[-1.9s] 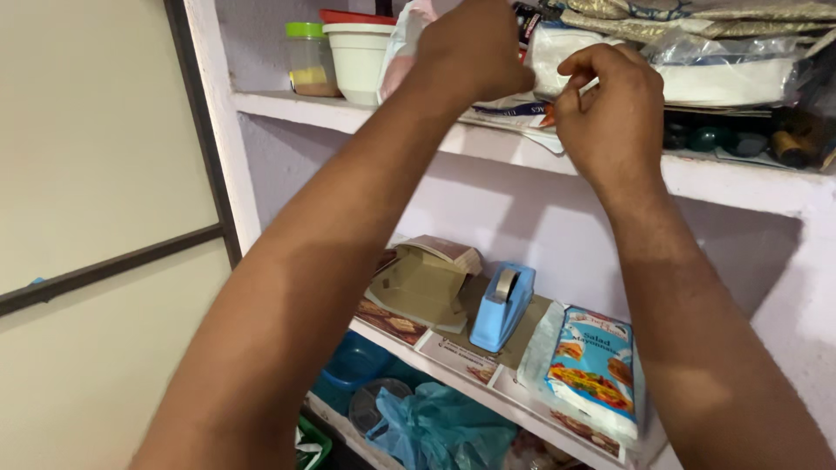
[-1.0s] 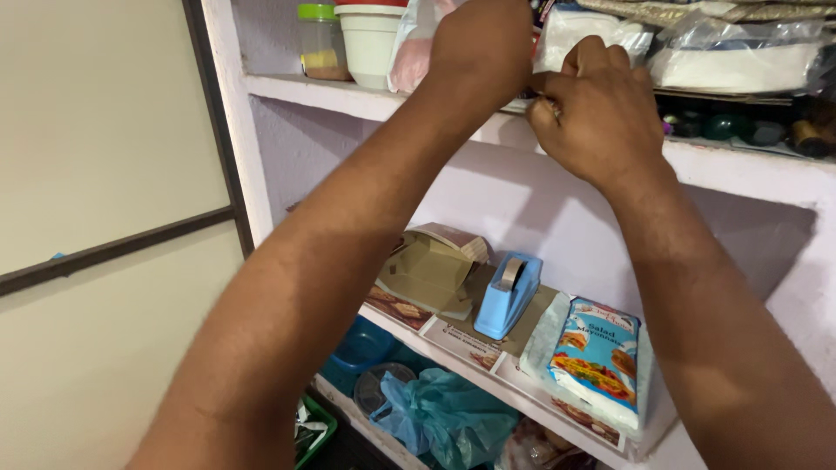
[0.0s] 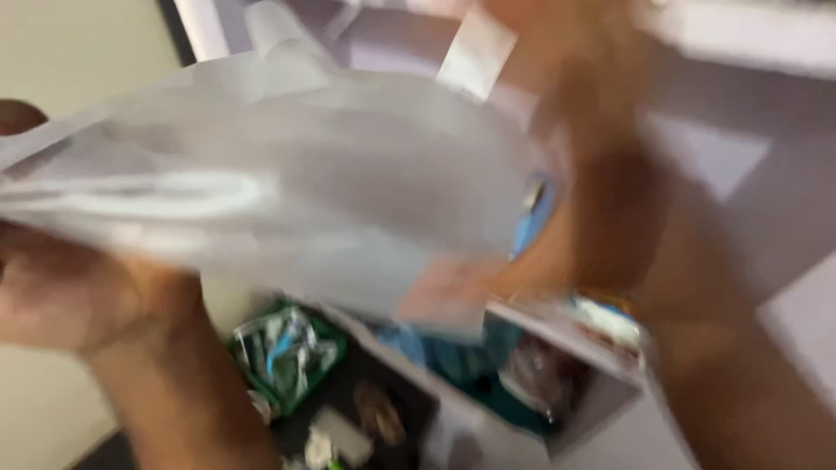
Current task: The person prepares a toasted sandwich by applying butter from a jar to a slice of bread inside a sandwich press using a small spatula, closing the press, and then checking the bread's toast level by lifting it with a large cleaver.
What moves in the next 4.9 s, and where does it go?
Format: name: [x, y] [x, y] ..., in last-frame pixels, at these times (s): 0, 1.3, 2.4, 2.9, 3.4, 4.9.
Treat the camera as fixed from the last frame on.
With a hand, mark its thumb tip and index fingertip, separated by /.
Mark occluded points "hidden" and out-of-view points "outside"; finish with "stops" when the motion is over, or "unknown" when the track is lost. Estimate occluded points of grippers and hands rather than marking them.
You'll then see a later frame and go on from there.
translucent white plastic bag: [300, 189] [521, 353] stops
round clear compartment container: [379, 294] [379, 294] [391, 292] [398, 264] [363, 243] [362, 247]
light blue plastic bag: [402, 316] [402, 316] [446, 303] [436, 301] [413, 292] [430, 280]
teal plastic bag: [458, 315] [458, 315] [461, 340] [452, 335] [443, 325] [460, 326]
left hand: [76, 160]/[99, 142] [351, 447]/[350, 415] [382, 310]/[379, 324] [379, 281]/[375, 288] [346, 250]/[341, 258] [335, 252]/[334, 256]
right hand: [408, 296]/[402, 127] [435, 359]/[436, 349] [467, 303]/[473, 299] [450, 303]/[457, 295] [432, 291]/[431, 284] [438, 281]/[443, 272]

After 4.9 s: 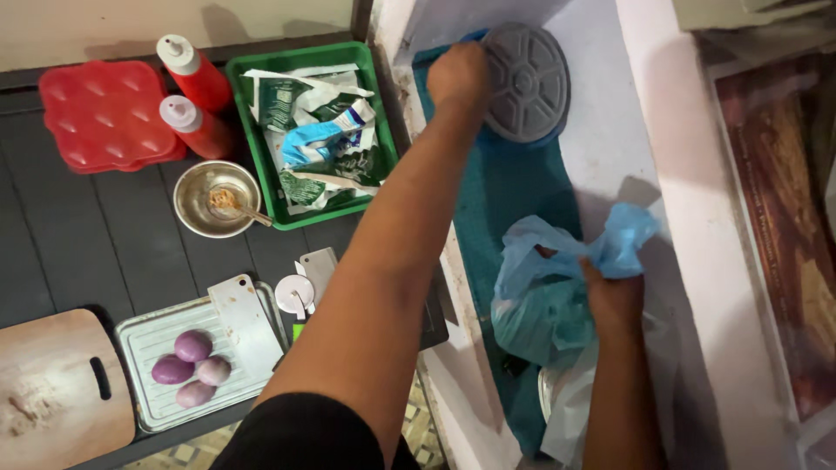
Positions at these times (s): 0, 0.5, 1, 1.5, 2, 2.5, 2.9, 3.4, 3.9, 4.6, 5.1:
light blue plastic bag: [575, 248] [590, 203] [562, 207] stops
teal plastic bag: [546, 321] [563, 296] [559, 303] [588, 293] [550, 299] stops
steel cleaver with black handle: [246, 321] [246, 321] [246, 321] [246, 321] [246, 321] [246, 321] [246, 321] [246, 321] [246, 321] [242, 331] outside
left hand: [478, 60]/[473, 63] [542, 218]/[557, 155] [512, 243]/[517, 203] [528, 323]/[536, 266] [498, 420]/[505, 391] outside outside outside outside [105, 384]/[115, 353] outside/[323, 456]
right hand: [583, 258]/[599, 247] [622, 204]/[652, 184] [587, 283]/[639, 247] [627, 258]/[672, 240] [580, 378]/[607, 369] outside outside outside outside [311, 414]/[302, 410] outside

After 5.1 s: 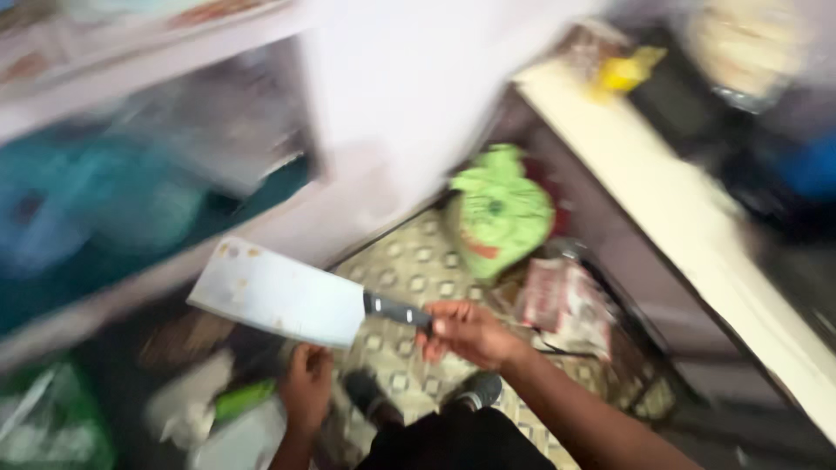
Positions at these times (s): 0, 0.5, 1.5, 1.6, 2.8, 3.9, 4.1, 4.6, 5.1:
steel cleaver with black handle: [281, 295] [733, 290] [771, 319] [777, 301] [770, 270] [772, 214] [773, 204] [774, 191] [813, 225]
blue jug with white lid: [810, 170] [810, 170] outside outside [706, 99] stops
black and silver sandwich press: hidden [785, 187] [785, 187] [785, 187] [832, 161] outside outside stops
toasted sandwich: hidden hidden [731, 197] [731, 197] [731, 197] [731, 197] [744, 191] [737, 186] [787, 200]
left hand: [326, 356]/[318, 355] [555, 300]/[546, 291] outside outside [764, 196]/[794, 180] outside [826, 140]/outside [767, 161]/[802, 156] [832, 145]/outside
right hand: [436, 326]/[421, 329] [716, 393]/[693, 380] [798, 362]/[806, 367] [803, 339]/[814, 345] [791, 310]/[796, 308] [775, 236]/[778, 240] [773, 225]/[776, 228] [772, 209]/[778, 213] outside

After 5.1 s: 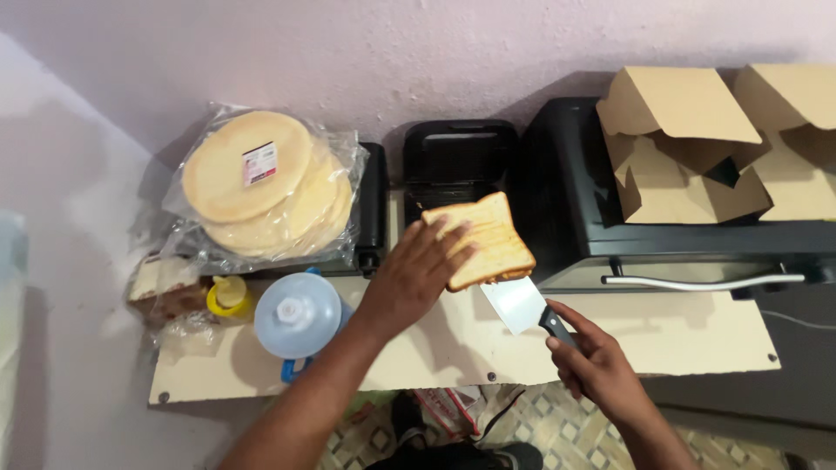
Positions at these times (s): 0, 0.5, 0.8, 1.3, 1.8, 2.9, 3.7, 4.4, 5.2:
steel cleaver with black handle: [512, 300] [535, 301] [510, 308] [488, 321] [466, 245] [499, 268] [460, 220] [459, 227] [528, 347]
black and silver sandwich press: [457, 187] [457, 187] [457, 187] [457, 187] [457, 187] [457, 187] [466, 191] [465, 206] [458, 215]
toasted sandwich: [481, 242] [462, 175] [466, 224] [459, 263] [454, 207] [459, 239] stops
left hand: [439, 264]/[462, 239] [457, 179]/[453, 144] [447, 217]/[443, 202] [435, 247]/[427, 242] [448, 259]/[446, 253] [436, 240]/[436, 235] [472, 135]/[474, 117] [474, 178]/[480, 153] [463, 275]/[470, 251]
right hand: [548, 344]/[547, 304] [616, 365]/[603, 325] [538, 366]/[542, 321] [511, 362]/[517, 325] [481, 282]/[491, 262] [509, 327]/[523, 305] [476, 266]/[483, 246] [467, 260]/[475, 241] [544, 416]/[559, 387]

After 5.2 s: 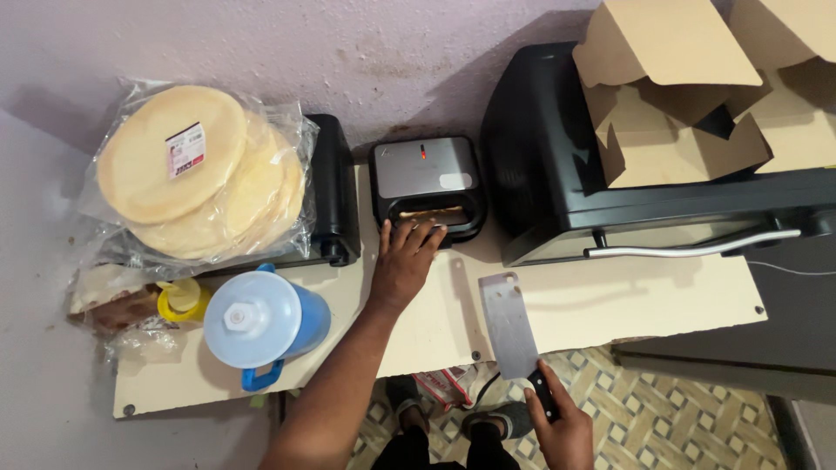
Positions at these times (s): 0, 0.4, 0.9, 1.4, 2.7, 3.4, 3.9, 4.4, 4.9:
steel cleaver with black handle: [508, 325] [497, 306] [487, 321] [479, 310] [353, 333] [353, 333] [446, 307] [432, 224] [414, 207]
left hand: [435, 255]/[440, 229] [413, 223]/[369, 229] [410, 227]/[402, 248] [411, 227]/[403, 249] [409, 229]/[403, 253] [404, 243]/[393, 257] [410, 229]/[405, 244] [404, 230]/[402, 242] [396, 237]/[397, 247]
right hand: [528, 393]/[543, 362] [524, 377]/[542, 343] [531, 378]/[538, 341] [523, 365]/[529, 328] [351, 354]/[318, 297] [277, 368]/[226, 307] [505, 348]/[513, 326] [475, 284]/[484, 249] [456, 259]/[461, 229]

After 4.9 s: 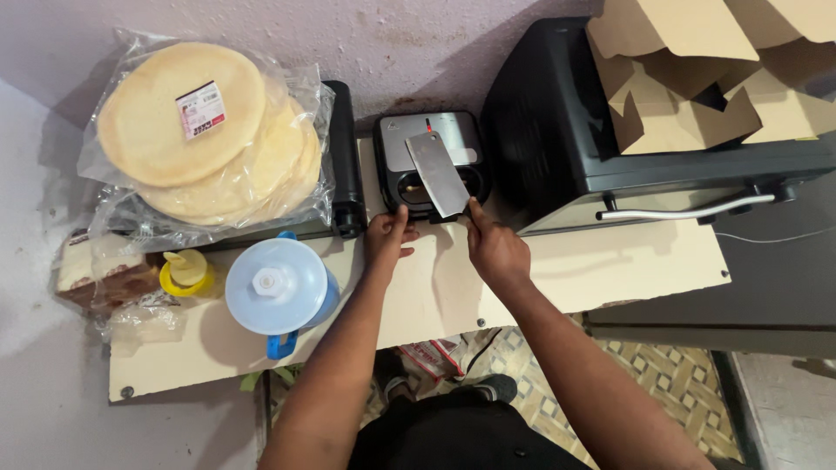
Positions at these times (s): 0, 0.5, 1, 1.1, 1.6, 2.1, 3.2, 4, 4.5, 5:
steel cleaver with black handle: [438, 174] [437, 175] [442, 181] [445, 182] [470, 193] [466, 193] [436, 189] [446, 186] [447, 180] [454, 181]
blue jug with white lid: [281, 287] [281, 287] [281, 287] [281, 287] [281, 287] [281, 287] [193, 344] [154, 356] stops
yellow butter jar with spatula: [188, 275] [188, 275] [188, 275] [188, 275] [188, 275] [188, 275] [188, 275] [199, 270] [248, 276] [435, 258]
left hand: [406, 209]/[403, 221] [411, 210]/[405, 225] [408, 217]/[401, 230] [409, 226]/[399, 234] [433, 293]/[413, 286] [444, 306]/[428, 295] [200, 400]/[189, 398] [262, 255]/[195, 293] [278, 261]/[226, 286] [443, 271]/[409, 245]
right hand: [469, 228]/[473, 200] [467, 228]/[471, 199] [470, 230]/[472, 200] [472, 232]/[473, 200] [483, 234]/[478, 199] [484, 232]/[478, 195] [469, 238]/[472, 202] [476, 235]/[478, 200] [475, 235]/[478, 199] [481, 242]/[483, 200]

